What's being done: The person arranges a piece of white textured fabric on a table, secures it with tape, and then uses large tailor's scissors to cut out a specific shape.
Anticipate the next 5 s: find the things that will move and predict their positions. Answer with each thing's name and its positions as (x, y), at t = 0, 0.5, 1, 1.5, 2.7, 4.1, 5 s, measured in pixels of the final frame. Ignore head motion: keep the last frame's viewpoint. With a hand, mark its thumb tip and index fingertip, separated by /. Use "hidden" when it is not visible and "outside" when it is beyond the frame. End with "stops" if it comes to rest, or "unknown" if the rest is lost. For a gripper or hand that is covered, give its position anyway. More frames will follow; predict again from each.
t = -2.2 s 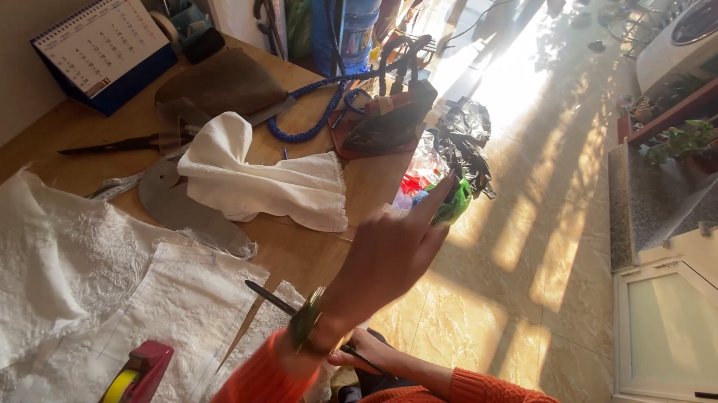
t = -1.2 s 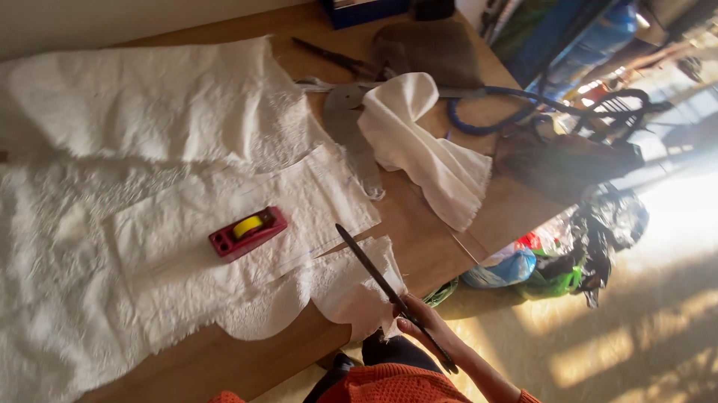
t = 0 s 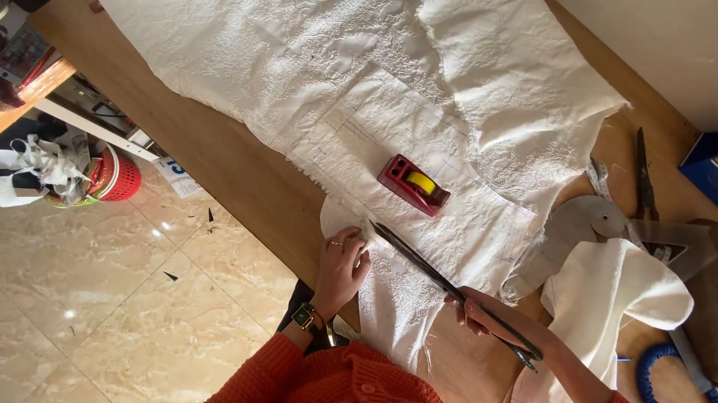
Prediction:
large black tailor's scissors: (454, 293) (436, 266) (426, 257) (423, 254) (399, 233) (376, 215) (417, 318)
white textured fabric offcut: (390, 291) (390, 281) (388, 281) stops
left hand: (364, 252)/(364, 248) (369, 250)/(371, 246) (371, 249)/(371, 244) (356, 222)/(336, 188) (355, 223)/(332, 187) (330, 193)/(302, 162) (304, 187)/(300, 165)
right hand: (465, 302)/(444, 305) (445, 270)/(423, 278) (432, 257)/(413, 266) (425, 249)/(414, 261) (400, 229)/(400, 248) (376, 209)/(380, 229) (404, 326)/(424, 308)

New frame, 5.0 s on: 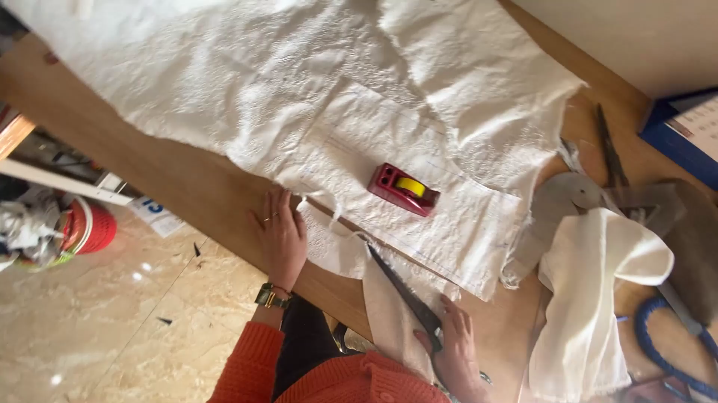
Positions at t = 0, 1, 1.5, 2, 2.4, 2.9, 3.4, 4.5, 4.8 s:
large black tailor's scissors: (429, 321) (315, 309) outside (273, 384) (241, 326) (244, 304) (238, 286) (237, 233) (240, 226)
white textured fabric offcut: (387, 293) (295, 259) (254, 222) (217, 188) (176, 180) (182, 122) stops
thin frayed fabric strip: (359, 235) (359, 235) (359, 235) (359, 235) (359, 235) (374, 246) (329, 246) (337, 258) (337, 258)
left hand: (297, 213)/(290, 192) (286, 274)/(310, 269) unknown
right hand: (417, 331)/(433, 310) (298, 314)/(322, 301) outside (250, 397)/outside (217, 328)/(225, 334) (219, 306)/(218, 305) (232, 301)/(241, 276) (215, 227)/(246, 233) (219, 224)/(241, 224)

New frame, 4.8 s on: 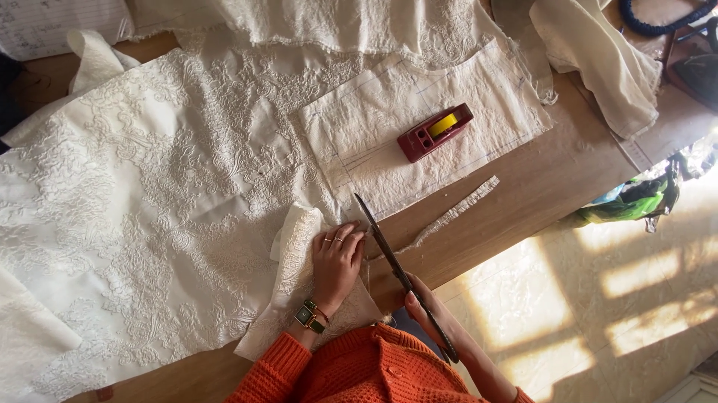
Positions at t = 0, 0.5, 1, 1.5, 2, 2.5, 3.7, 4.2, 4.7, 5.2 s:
large black tailor's scissors: (404, 280) (404, 278) (394, 261) (393, 260) (388, 250) (384, 244) (368, 216) (360, 202) (352, 192) (352, 193)
left hand: (364, 240)/(362, 233) (361, 240)/(362, 233) (364, 243)/(364, 235) (344, 170)/(343, 139) (330, 158)/(321, 123) (325, 152)/(313, 118) (313, 154)/(304, 116) stops
right hand: (406, 296)/(392, 278) (406, 288)/(389, 278) (395, 265)/(380, 259) (392, 267)/(381, 258) (387, 260)/(377, 251) (385, 254)/(372, 247) (360, 211)/(364, 232) (350, 197)/(358, 218) (341, 187)/(349, 205) (342, 186)/(349, 206)

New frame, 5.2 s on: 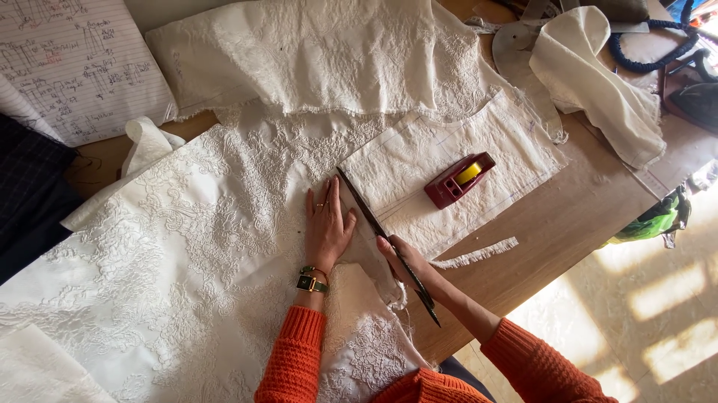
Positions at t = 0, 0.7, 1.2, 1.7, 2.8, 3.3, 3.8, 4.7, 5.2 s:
large black tailor's scissors: (388, 243) (489, 340) (544, 326) (634, 273) (619, 146) (666, 192) (660, 221) (634, 215) (631, 213)
white textured fabric offcut: (361, 334) (360, 328) (355, 343) (383, 301) (503, 213) stops
left hand: (352, 211)/(337, 178) (424, 376)/(413, 316) (341, 349)/(336, 343) (341, 254)/(310, 240) (554, 155)/(531, 128) (546, 153)/(546, 123) (532, 135)/(536, 111) (535, 138)/(531, 128) (533, 140)/(528, 131)
right hand: (379, 237)/(386, 254) (500, 367)/(477, 356) (560, 342)/(524, 337) (661, 280)/(610, 280) (636, 123)/(594, 150) (695, 183)/(634, 196) (681, 217)/(647, 249) (650, 211)/(605, 222) (644, 211)/(605, 219)

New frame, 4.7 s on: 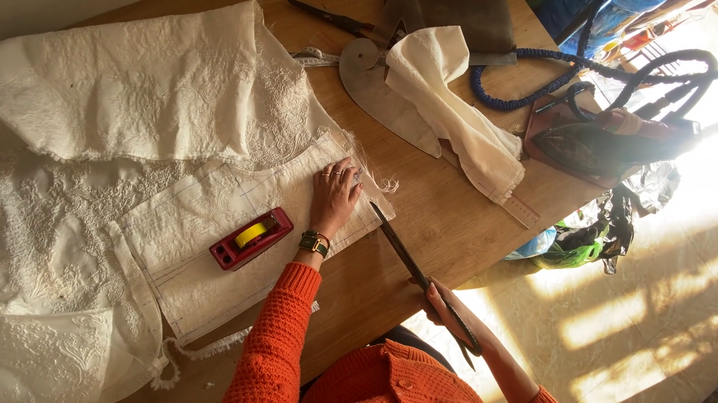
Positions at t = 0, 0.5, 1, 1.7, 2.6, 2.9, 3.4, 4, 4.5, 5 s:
large black tailor's scissors: (424, 283) (422, 281) (409, 272) (393, 266) (374, 261) (364, 258) (355, 251) (349, 243) stops
left hand: (358, 184)/(355, 171) (358, 185)/(352, 174) (354, 182)/(352, 176) (354, 179)/(358, 172) (348, 177)/(357, 168) (346, 175)/(358, 164) (345, 173)/(358, 161) (353, 177)/(357, 159) stops
right hand: (429, 284)/(405, 287) (424, 283)/(405, 284) (405, 275)/(395, 275) (391, 267)/(382, 271) (369, 259)/(361, 268) (359, 253)/(354, 267) (353, 246)/(343, 255) (348, 238)/(340, 257) stops

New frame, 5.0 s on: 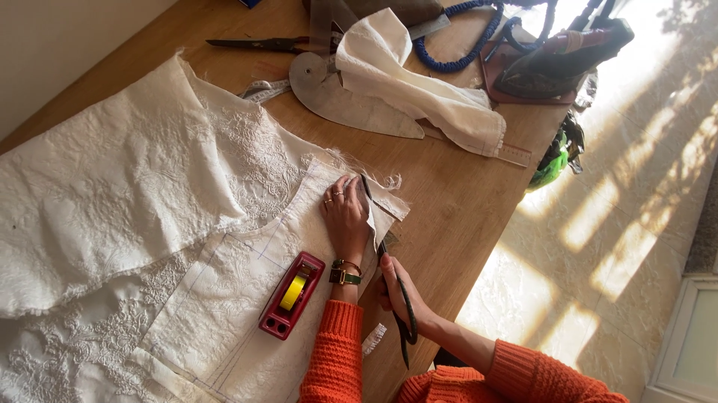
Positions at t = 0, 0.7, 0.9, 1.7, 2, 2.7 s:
large black tailor's scissors: (386, 260) (435, 234) (435, 214) (418, 201) (421, 202) (425, 204)
left hand: (355, 193)/(356, 177) (351, 198)/(327, 177) (334, 191)/(328, 179) (351, 181)/(311, 166) (355, 182)/(311, 166) (342, 182)/(312, 168)
right hand: (386, 256)/(382, 277) (436, 223)/(423, 246) (434, 208)/(431, 232) (422, 211)/(419, 212) (426, 211)/(420, 214) (430, 206)/(420, 217)

